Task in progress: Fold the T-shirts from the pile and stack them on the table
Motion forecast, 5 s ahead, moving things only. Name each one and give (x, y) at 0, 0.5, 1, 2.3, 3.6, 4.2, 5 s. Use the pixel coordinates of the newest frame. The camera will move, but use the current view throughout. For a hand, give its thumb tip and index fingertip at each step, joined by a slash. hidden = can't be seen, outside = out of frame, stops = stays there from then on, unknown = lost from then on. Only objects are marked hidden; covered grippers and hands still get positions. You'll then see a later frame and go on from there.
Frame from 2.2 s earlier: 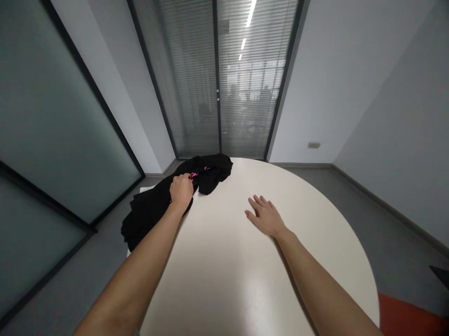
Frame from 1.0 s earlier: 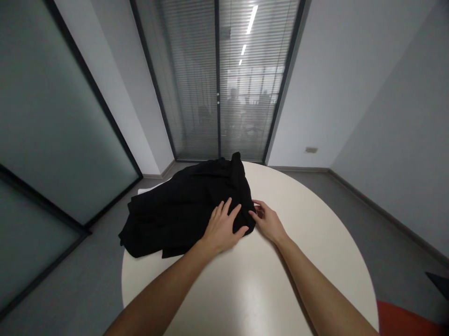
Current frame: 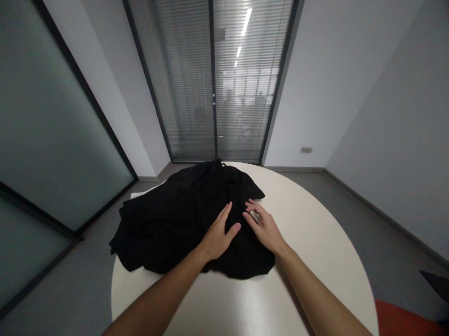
black T-shirt with pink lettering: (217, 224) (224, 228) (225, 238) (216, 229) (215, 227) (219, 231) (222, 233)
left hand: (237, 224)/(231, 203) (231, 221)/(237, 219) (231, 223)/(239, 209) (230, 231)/(232, 198) (205, 217)/(203, 203) (208, 202)/(207, 194) (212, 202)/(207, 196)
right hand: (244, 215)/(245, 214) (260, 219)/(249, 201) (257, 214)/(261, 218) (253, 232)/(239, 208) (269, 225)/(265, 221) (259, 222)/(278, 190) (292, 201)/(308, 186)

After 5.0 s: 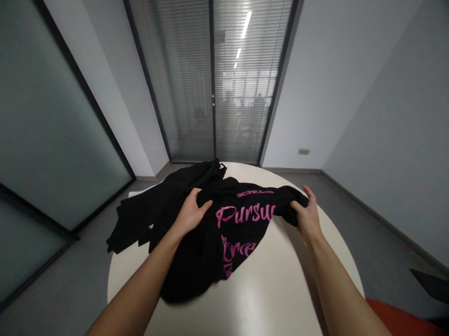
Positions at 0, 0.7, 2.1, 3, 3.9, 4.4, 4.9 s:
black T-shirt with pink lettering: (221, 231) (222, 234) (229, 210) (235, 207) (239, 212) (238, 211) (244, 215)
left hand: (211, 201)/(206, 195) (211, 212)/(201, 190) (198, 204)/(201, 202) (202, 198)/(201, 207) (204, 201)/(203, 197) (211, 209)/(210, 211) (217, 219)/(216, 210)
right hand: (289, 200)/(305, 186) (263, 215)/(275, 197) (281, 207)/(276, 202) (271, 207)/(268, 202) (267, 208)/(265, 205) (261, 212)/(254, 207) (270, 205)/(272, 190)

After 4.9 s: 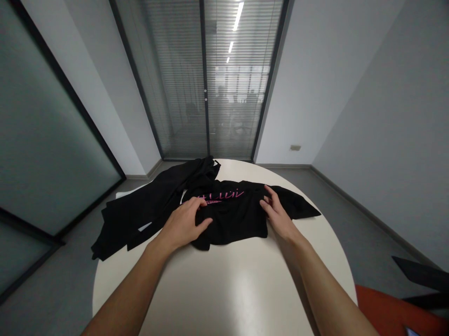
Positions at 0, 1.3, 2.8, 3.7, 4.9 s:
black T-shirt with pink lettering: (235, 213) (241, 217) (235, 249) (232, 247) (228, 244)
left hand: (207, 218)/(206, 209) (212, 237)/(217, 214) (205, 190)/(209, 175) (193, 174)/(187, 166) (179, 170)/(169, 164)
right hand: (261, 202)/(264, 186) (304, 200)/(303, 192) (273, 195)/(281, 190) (270, 193)/(275, 187) (268, 193)/(278, 185)

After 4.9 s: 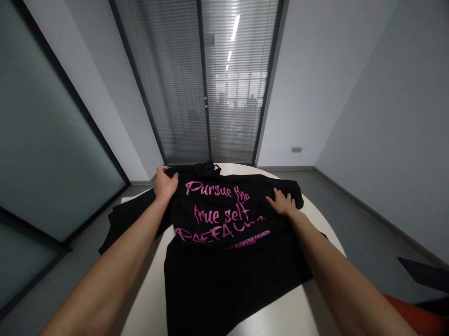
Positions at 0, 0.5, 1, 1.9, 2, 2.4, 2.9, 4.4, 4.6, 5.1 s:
black T-shirt with pink lettering: (228, 245) (228, 245) (228, 245) (226, 245) (226, 245) (225, 245) (223, 248) (226, 254) (229, 258) (226, 254)
left hand: (179, 174)/(170, 169) (183, 189)/(179, 175) (155, 172)/(132, 166) (181, 209)/(185, 206) (191, 207)/(192, 207) (220, 324)/(231, 293) outside outside (234, 241)/(238, 239) (176, 205)/(173, 199)
right hand: (267, 195)/(277, 186) (265, 198)/(271, 191) (268, 196)/(270, 195) (257, 222)/(254, 209) (257, 221)/(255, 211) (263, 208)/(260, 208) (274, 207)/(271, 198) (263, 195)/(271, 204) (264, 196)/(268, 194) (276, 196)/(277, 185)

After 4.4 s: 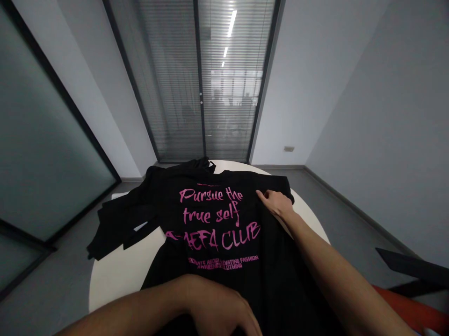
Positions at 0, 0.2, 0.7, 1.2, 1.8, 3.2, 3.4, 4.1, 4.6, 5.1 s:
black T-shirt with pink lettering: (221, 250) (223, 254) (221, 251) (220, 249) (220, 246) (224, 246) (225, 246) (223, 243) (222, 240) (222, 239)
left hand: outside (229, 237)/(233, 235) (171, 202)/(167, 196) (169, 199)/(165, 190) (170, 215)/(169, 195) (202, 200)/(204, 198) (230, 216)/(229, 203) (236, 209)/(232, 199) (235, 208)/(234, 198) (237, 214)/(236, 203)
right hand: (257, 193)/(265, 201) (258, 193)/(262, 192) (270, 194)/(271, 182) (269, 197)/(266, 184) (275, 195)/(271, 185) (275, 196)/(276, 184) (274, 200)/(276, 187) (267, 182)/(271, 183) (256, 182)/(259, 182) (268, 176)/(273, 175)

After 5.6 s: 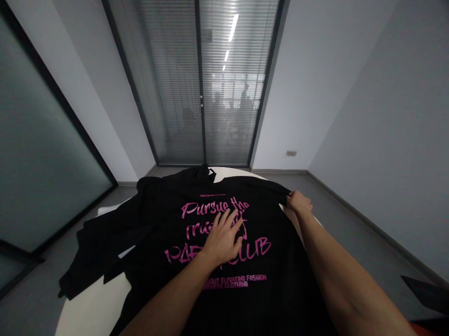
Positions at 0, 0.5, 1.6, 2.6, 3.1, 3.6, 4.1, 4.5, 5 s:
left hand: (243, 238)/(244, 221) (282, 317)/(279, 284) outside (243, 253)/(242, 233) (243, 252)/(241, 233) (244, 256)/(244, 236) (252, 259)/(255, 243) (258, 273)/(256, 243) (240, 248)/(237, 229)
right hand: (287, 197)/(289, 196) (286, 194)/(284, 185) (291, 196)/(299, 192) (249, 201)/(260, 188) (246, 202)/(241, 199) (268, 203)/(265, 198) (272, 196)/(271, 191) (251, 202)/(256, 193) (239, 202)/(240, 195)

